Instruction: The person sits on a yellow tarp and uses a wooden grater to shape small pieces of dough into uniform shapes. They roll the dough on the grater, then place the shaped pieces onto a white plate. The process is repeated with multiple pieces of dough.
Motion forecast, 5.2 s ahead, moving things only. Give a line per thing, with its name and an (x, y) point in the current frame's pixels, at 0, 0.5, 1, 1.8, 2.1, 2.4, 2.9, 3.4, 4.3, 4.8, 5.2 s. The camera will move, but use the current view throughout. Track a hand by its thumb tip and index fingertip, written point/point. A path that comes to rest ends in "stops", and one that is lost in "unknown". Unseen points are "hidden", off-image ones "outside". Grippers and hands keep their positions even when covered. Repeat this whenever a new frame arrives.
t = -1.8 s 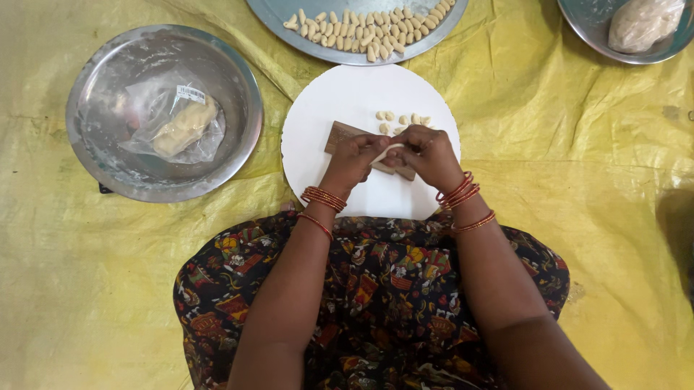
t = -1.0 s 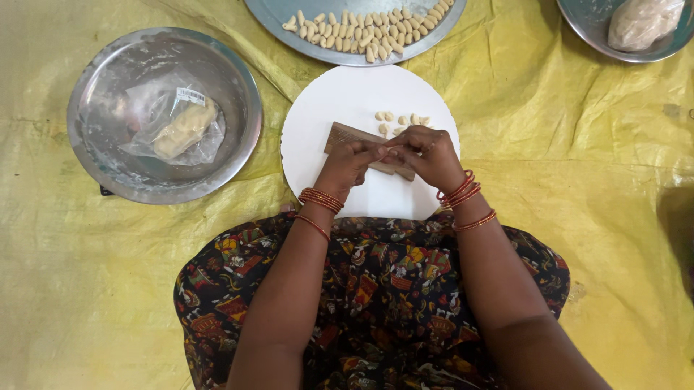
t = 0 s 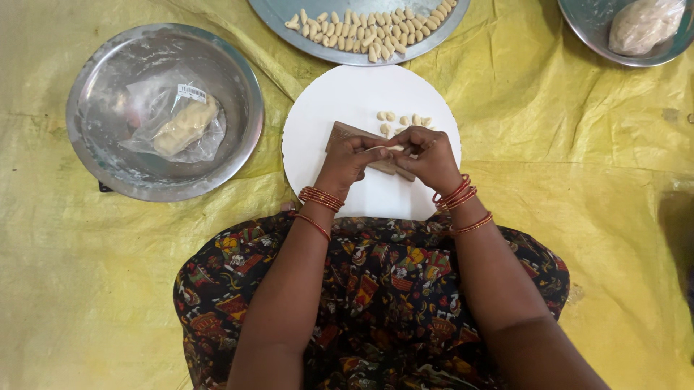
strip of dough: (386, 148) (390, 151) (376, 154) (356, 142) (365, 139) (381, 141) (393, 148) (395, 153) (389, 153) (394, 152) (389, 149)
left hand: (386, 152)/(384, 148) (385, 152)/(384, 150) (392, 154)/(389, 149) (369, 146)/(362, 130) (367, 143)/(369, 134) (380, 146)/(381, 135) (393, 147)/(391, 134) (393, 152)/(398, 157) (389, 145)/(380, 170) (390, 151)/(390, 166) (388, 153)/(387, 151)
right hand: (391, 157)/(395, 146) (393, 156)/(393, 146) (398, 149)/(396, 142) (435, 126)/(429, 119) (429, 131)/(424, 113) (400, 157)/(389, 128) (394, 155)/(396, 145) (407, 145)/(402, 137) (400, 147)/(393, 137) (395, 155)/(399, 145) (388, 155)/(398, 149)

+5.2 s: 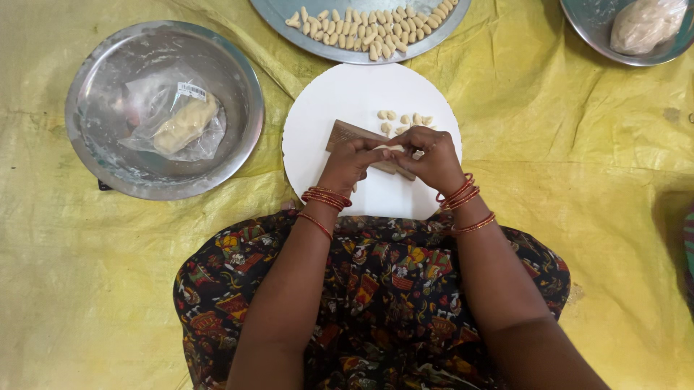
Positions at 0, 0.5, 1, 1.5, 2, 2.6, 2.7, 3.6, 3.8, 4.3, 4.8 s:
strip of dough: (388, 148) (393, 149) (358, 144) (373, 143) (385, 155) (389, 150) (391, 153) (382, 156) (365, 139) (373, 141) (385, 142)
left hand: (388, 153)/(386, 151) (390, 160)/(389, 153) (374, 139)/(368, 143) (375, 144)/(378, 134) (383, 153)/(385, 140) (383, 149)/(381, 156) (385, 149)/(385, 157) (385, 154)/(386, 153) (373, 145)/(372, 135) (374, 142)/(377, 138) (381, 148)/(383, 130)
right hand: (387, 155)/(398, 148) (402, 148)/(396, 141) (445, 120)/(440, 115) (437, 130)/(437, 103) (390, 165)/(381, 147) (393, 162)/(385, 134) (391, 162)/(383, 141) (408, 140)/(404, 134) (439, 120)/(442, 109) (446, 125)/(445, 115) (396, 157)/(388, 130)

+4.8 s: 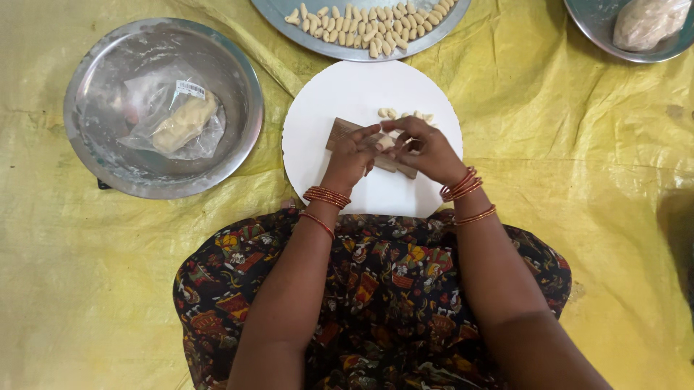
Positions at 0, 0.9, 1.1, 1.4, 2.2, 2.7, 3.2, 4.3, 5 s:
strip of dough: (384, 142) (389, 144) (381, 156) (391, 168) (369, 139) (386, 146) (391, 147) (363, 147) (386, 143)
left hand: (381, 148)/(382, 130) (389, 148)/(384, 144) (392, 155)/(388, 153) (387, 165)/(388, 162) (374, 141)/(375, 131) (383, 143)/(381, 145) (386, 148)/(381, 152) (377, 146)/(376, 144) (384, 145)/(382, 140)
right hand: (395, 156)/(388, 129) (391, 150)/(392, 141) (401, 147)/(395, 141) (427, 121)/(424, 111) (423, 129)/(418, 118) (388, 153)/(382, 138) (390, 153)/(396, 146) (429, 129)/(421, 119) (394, 151)/(388, 137)

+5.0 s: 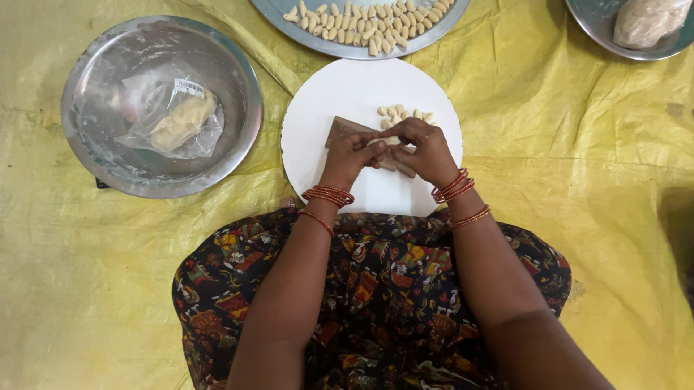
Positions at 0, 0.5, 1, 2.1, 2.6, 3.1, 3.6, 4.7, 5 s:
wooden grater board: (372, 146) (372, 146) (372, 146) (372, 146) (372, 146) (372, 146) (372, 146) (393, 151) (407, 142)
strip of dough: (385, 142) (382, 144) (377, 157) (385, 138) (390, 143) (385, 143) (357, 139) hidden hidden
left hand: (382, 144)/(380, 139) (390, 147)/(386, 140) (384, 154)/(382, 153) (380, 141)/(381, 137) (380, 143)/(381, 146) (386, 147)/(381, 146) (366, 139)/(364, 134) (269, 153)/(270, 147) (248, 234)/(253, 230)
right hand: (393, 150)/(387, 136) (393, 147)/(394, 140) (434, 122)/(429, 117) (393, 136)/(391, 131) (389, 150)/(394, 142) (390, 146)/(392, 141) (424, 125)/(425, 116) (413, 174)/(423, 163) (424, 164)/(429, 159)

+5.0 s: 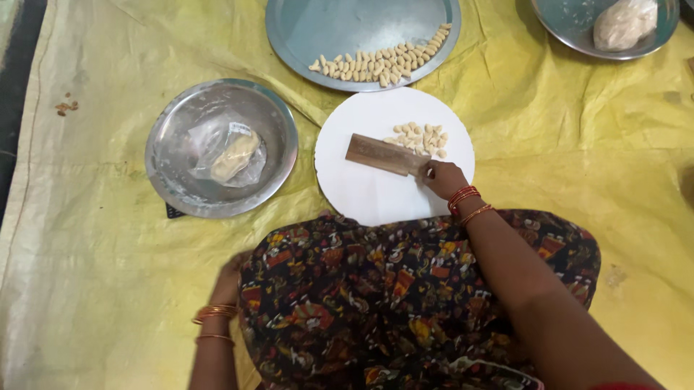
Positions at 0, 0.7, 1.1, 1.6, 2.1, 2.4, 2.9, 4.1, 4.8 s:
wooden grater board: (386, 158) (393, 125) (393, 125) (393, 125) (393, 125) (393, 125) (393, 125) (422, 193) (364, 170)
left hand: (256, 254)/(261, 251) (279, 233)/(278, 237) (270, 195)/(269, 205) (295, 153)/(286, 156) (287, 228)/(283, 217) (238, 260)/(227, 256) (366, 195)/(357, 194) (418, 183)/(400, 161) (360, 200)/(351, 171)
right hand: (421, 178)/(426, 173) (388, 212)/(390, 209) (404, 166)/(409, 164) (473, 106)/(474, 108) (483, 205)/(487, 205) (487, 184)/(491, 181) (452, 155)/(455, 163) (410, 209)/(420, 184) (426, 160)/(424, 146)

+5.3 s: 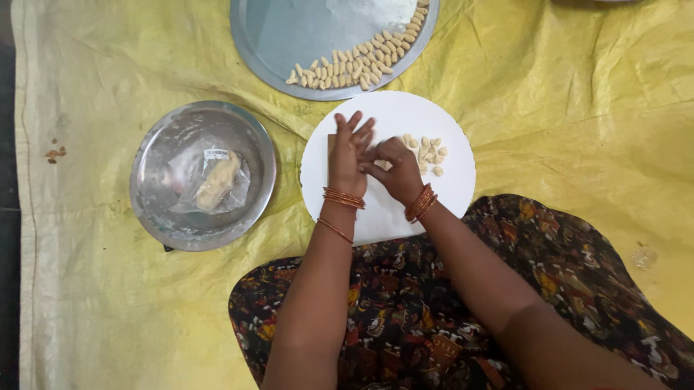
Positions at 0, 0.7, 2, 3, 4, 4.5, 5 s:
small dough piece: hidden hidden hidden hidden hidden (365, 179) (366, 164)
left hand: (337, 121)/(360, 116) (325, 165)/(363, 144) (342, 159)/(381, 140) (337, 146)/(388, 147) (332, 151)/(355, 149) (351, 147)/(368, 145) (358, 150)/(359, 149)
right hand: (363, 171)/(367, 161) (348, 183)/(347, 139) (354, 191)/(347, 143) (402, 146)/(396, 140) (394, 169)/(386, 165) (372, 177)/(369, 169) (401, 145)/(396, 137)

